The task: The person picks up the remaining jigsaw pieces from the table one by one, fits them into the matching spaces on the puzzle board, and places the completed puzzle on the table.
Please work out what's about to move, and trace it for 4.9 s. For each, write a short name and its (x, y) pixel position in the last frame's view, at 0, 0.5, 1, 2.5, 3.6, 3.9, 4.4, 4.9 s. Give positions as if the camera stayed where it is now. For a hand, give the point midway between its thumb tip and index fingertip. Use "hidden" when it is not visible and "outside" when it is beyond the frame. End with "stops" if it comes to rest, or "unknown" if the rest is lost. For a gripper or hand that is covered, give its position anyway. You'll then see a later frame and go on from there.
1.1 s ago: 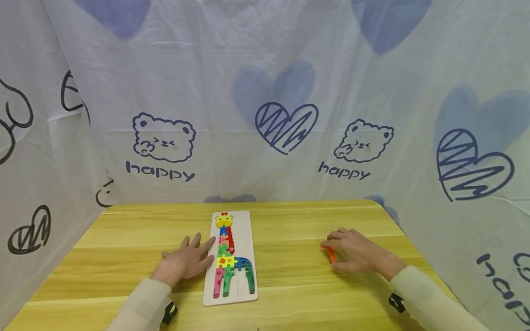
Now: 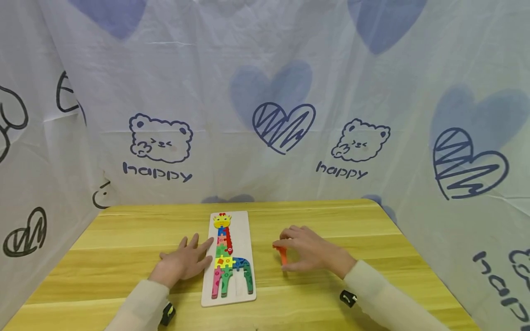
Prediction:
orange jigsaw piece: (282, 255) (270, 260) (258, 268) (238, 280) stops
right hand: (275, 252) (262, 258) (251, 264) (232, 278) stops

